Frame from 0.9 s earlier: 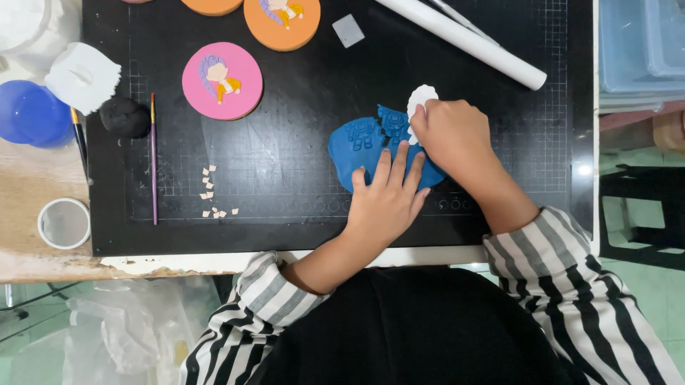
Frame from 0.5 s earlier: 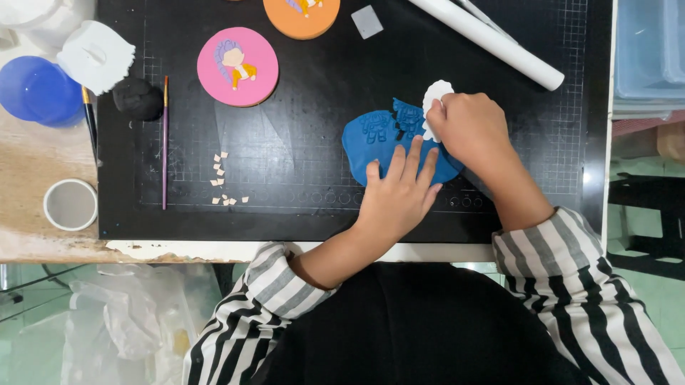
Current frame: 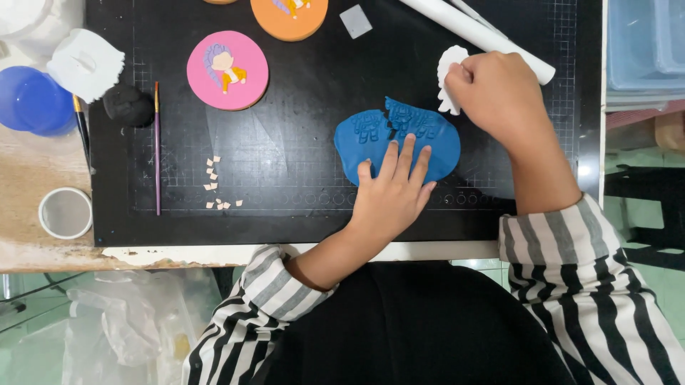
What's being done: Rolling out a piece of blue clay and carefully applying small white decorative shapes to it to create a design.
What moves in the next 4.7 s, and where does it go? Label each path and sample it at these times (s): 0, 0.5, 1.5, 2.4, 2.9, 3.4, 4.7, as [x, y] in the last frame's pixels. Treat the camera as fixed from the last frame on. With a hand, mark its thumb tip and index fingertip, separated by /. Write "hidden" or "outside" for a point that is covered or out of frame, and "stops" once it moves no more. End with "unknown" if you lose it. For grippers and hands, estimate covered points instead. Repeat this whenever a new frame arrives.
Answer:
white figure-shaped clay stamp: [453, 78] [480, 87] [487, 73] [487, 73] [487, 73] [489, 82] [493, 103]
left hand: [433, 182]/[426, 148] [411, 157]/[410, 133] [398, 115]/[400, 105] [394, 114]/[401, 104] [399, 112]/[402, 101] [443, 178]/[447, 135] [410, 218]/[402, 163]
right hand: [461, 70]/[481, 104] [482, 79]/[496, 108] [429, 116]/[428, 103] [424, 114]/[421, 105] [435, 105]/[428, 99] [493, 101]/[483, 74] [486, 114]/[494, 93]

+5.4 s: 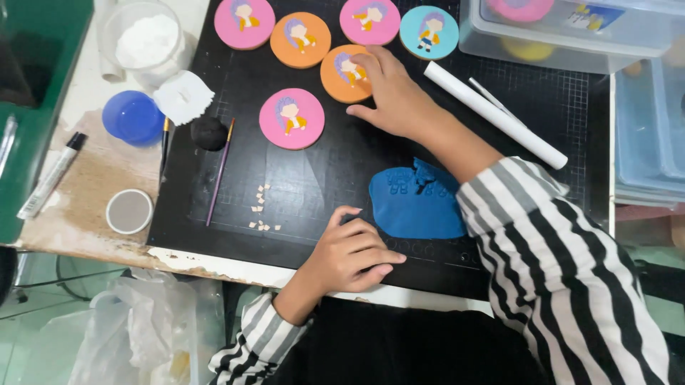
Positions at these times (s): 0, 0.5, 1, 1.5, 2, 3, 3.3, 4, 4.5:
orange disc with purple-haired figure: [349, 74] [362, 91] [330, 194] [332, 194] [341, 211] [335, 209] stops
silver craft knife: [496, 102] [496, 102] [496, 102] [496, 102] [508, 85] [450, 144] [453, 151] [446, 151] [444, 150]
left hand: [391, 263]/[402, 260] [358, 257]/[368, 245] [359, 246]/[335, 205] [358, 219]/[340, 181] [364, 252]/[347, 201] [414, 285]/[417, 277] [414, 286]/[415, 276] [415, 285]/[413, 276] [418, 285]/[412, 271]
right hand: [354, 111]/[357, 59] [340, 121]/[351, 72] [361, 187]/[353, 150] [510, 102]/[515, 96] [526, 88]/[533, 83] [425, 160]/[446, 149] [426, 168]/[445, 157] [423, 166]/[435, 162] [420, 166]/[432, 160]

